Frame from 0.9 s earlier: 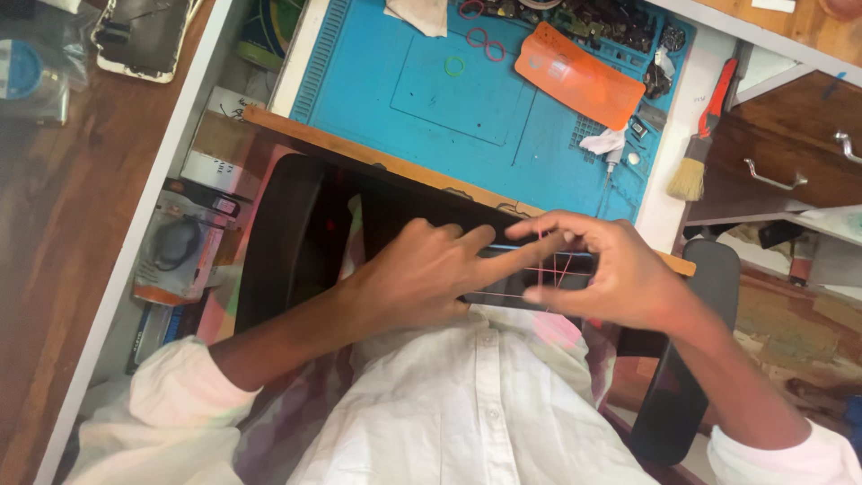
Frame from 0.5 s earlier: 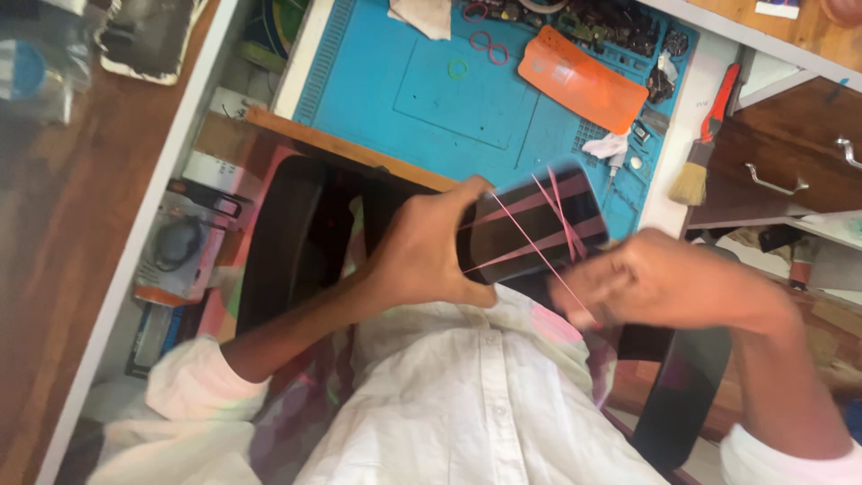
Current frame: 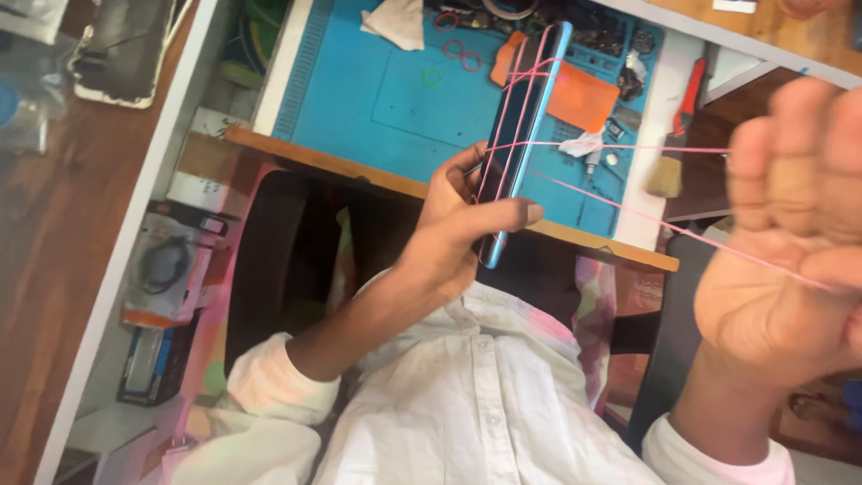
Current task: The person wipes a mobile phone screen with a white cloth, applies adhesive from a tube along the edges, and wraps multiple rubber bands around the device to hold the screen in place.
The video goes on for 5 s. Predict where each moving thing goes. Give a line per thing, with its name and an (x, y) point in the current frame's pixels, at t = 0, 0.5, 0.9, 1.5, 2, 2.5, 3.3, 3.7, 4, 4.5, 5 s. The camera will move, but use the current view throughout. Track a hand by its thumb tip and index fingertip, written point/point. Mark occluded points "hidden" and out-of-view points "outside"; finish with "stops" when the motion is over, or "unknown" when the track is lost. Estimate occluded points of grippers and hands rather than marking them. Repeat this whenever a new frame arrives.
blue smartphone with rubber bands: (523, 141) (526, 166) (578, 252) (498, 245) (495, 223) (483, 213) (476, 204) stops
pink rubber band: (633, 182) (661, 238) (585, 278) (497, 245) (494, 225) hidden hidden hidden hidden hidden (461, 219)
left hand: (526, 215)/(522, 152) (564, 248)/(516, 182) (550, 275)/(540, 220) (467, 299)/(494, 195) (468, 286)/(484, 173) (465, 278)/(471, 181) (479, 257)/(466, 167) (484, 258)/(468, 167) (482, 254)/(468, 156) (489, 252)/(467, 158) (484, 248)/(462, 161)
right hand: (838, 268)/(856, 130) (602, 308)/(857, 159) (549, 280)/(660, 126) (648, 231)/(529, 228) (639, 173)/(531, 194) (511, 245)/(542, 170) (509, 239)/(543, 166) (525, 240)/(557, 174) (535, 244)/(572, 176) (543, 246)/(572, 175) (539, 246)/(565, 176)

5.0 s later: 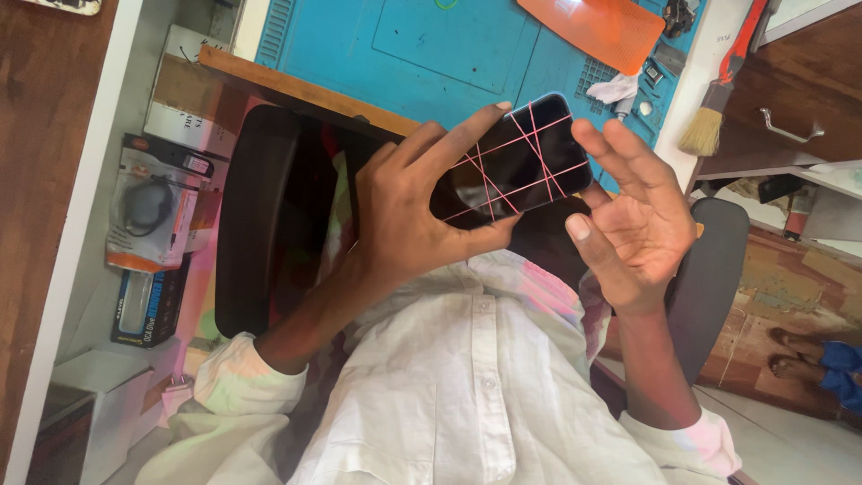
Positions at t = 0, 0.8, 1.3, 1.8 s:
blue smartphone with rubber bands: (504, 164) (551, 164) hidden hidden
pink rubber band: (485, 179) (523, 180) hidden hidden
left hand: (509, 215)/(494, 107) (543, 223)/(528, 55) (550, 53)/outside (524, 43)/(510, 40)
right hand: (575, 216)/(618, 133) (622, 189)/(575, 116) unknown

